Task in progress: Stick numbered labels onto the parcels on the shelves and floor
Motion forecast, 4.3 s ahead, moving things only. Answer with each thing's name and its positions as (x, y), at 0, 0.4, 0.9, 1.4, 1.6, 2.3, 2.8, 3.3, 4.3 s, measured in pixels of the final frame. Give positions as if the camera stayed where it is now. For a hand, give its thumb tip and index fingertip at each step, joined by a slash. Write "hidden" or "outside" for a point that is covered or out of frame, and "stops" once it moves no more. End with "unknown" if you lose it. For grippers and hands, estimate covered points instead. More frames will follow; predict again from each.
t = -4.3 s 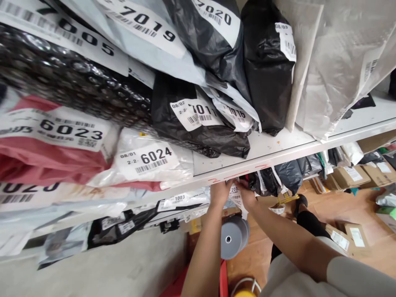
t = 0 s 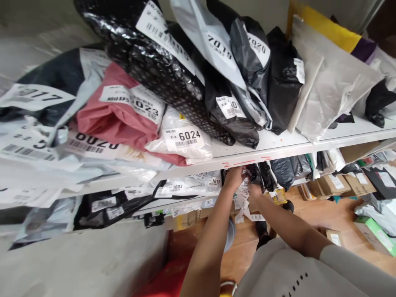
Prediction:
strip of white numbered labels: hidden hidden hidden hidden (250, 203) (243, 192) (243, 192) (247, 193) (253, 193)
left hand: (246, 173)/(246, 169) (243, 170)/(243, 168) (242, 169)/(240, 167) (240, 167)/(240, 168) (243, 166)/(244, 166) (243, 178)/(243, 170) (242, 176)/(243, 172) (242, 175)/(243, 170) (254, 176)/(254, 178)

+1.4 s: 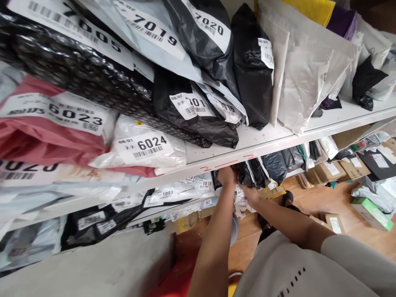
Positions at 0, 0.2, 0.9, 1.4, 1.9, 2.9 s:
strip of white numbered labels: hidden (243, 201) (236, 192) (236, 191) (239, 191) (246, 191)
left hand: (231, 165)/(232, 166) (234, 165)/(235, 164) (234, 177)/(234, 169) (233, 175)/(234, 170) (233, 174)/(233, 169) (246, 174)/(246, 175)

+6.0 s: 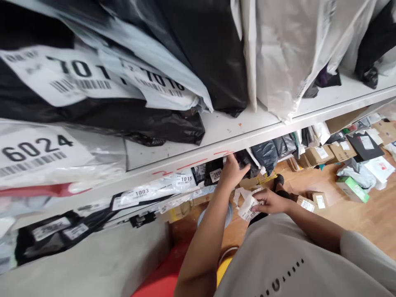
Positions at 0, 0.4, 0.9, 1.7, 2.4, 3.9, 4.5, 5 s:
strip of white numbered labels: (247, 205) (247, 189) (248, 188) (253, 193) (254, 183) (258, 186) (276, 173) (269, 175)
right hand: (251, 213)/(251, 211) (246, 180)/(242, 179) (247, 174)/(251, 181) (254, 186)/(257, 194) (256, 175)/(252, 177) unknown

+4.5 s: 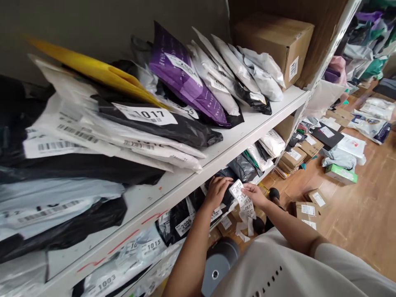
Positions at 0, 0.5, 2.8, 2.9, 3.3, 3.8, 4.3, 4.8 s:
strip of white numbered labels: (243, 200) (239, 204) (256, 183) (256, 182) (260, 183) (263, 183) (257, 178) (258, 181)
left hand: (228, 183)/(234, 183) (235, 182)/(234, 184) (246, 163)/(247, 165) (246, 164)/(247, 164) (245, 164)/(247, 163) (250, 169)/(253, 173) (254, 168)/(252, 169) (252, 167)/(251, 165)
right hand: (241, 191)/(240, 191) (238, 187)/(243, 192) (247, 166)/(244, 170) (249, 167)/(245, 171) (258, 174)/(256, 181) (263, 176)/(260, 179) (257, 168)/(257, 177) (258, 173)/(259, 182)

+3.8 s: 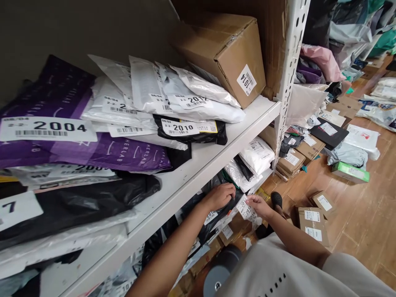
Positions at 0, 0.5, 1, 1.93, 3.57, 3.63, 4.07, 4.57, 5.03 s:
strip of white numbered labels: (246, 209) (240, 202) (243, 205) (249, 196) hidden hidden (253, 194) (250, 194) (248, 193)
left hand: (230, 194)/(234, 198) (237, 190)/(235, 191) (235, 189)/(235, 185) (233, 189)/(235, 193) (235, 179)/(236, 175) (236, 179)/(239, 175) (249, 182)/(244, 189) (242, 182)/(244, 184) (244, 182)/(244, 181)
right hand: (245, 202)/(244, 203) (240, 190)/(243, 199) (242, 195)/(245, 203) (248, 191)/(252, 193) unknown

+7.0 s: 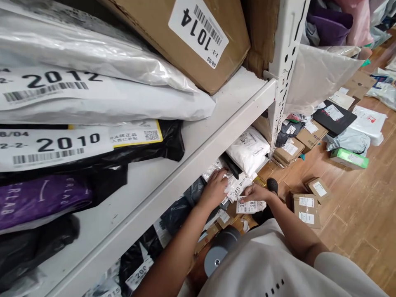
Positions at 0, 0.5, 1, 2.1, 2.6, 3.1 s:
strip of white numbered labels: (250, 205) (241, 205) hidden (223, 194) (225, 198) (245, 201)
left hand: (224, 189)/(228, 188) (216, 190)/(217, 192) (216, 191)/(216, 193) (216, 181)/(220, 182) (215, 182)/(216, 185) (215, 179)/(216, 170)
right hand: (241, 203)/(250, 201) (233, 198)/(241, 199) unknown

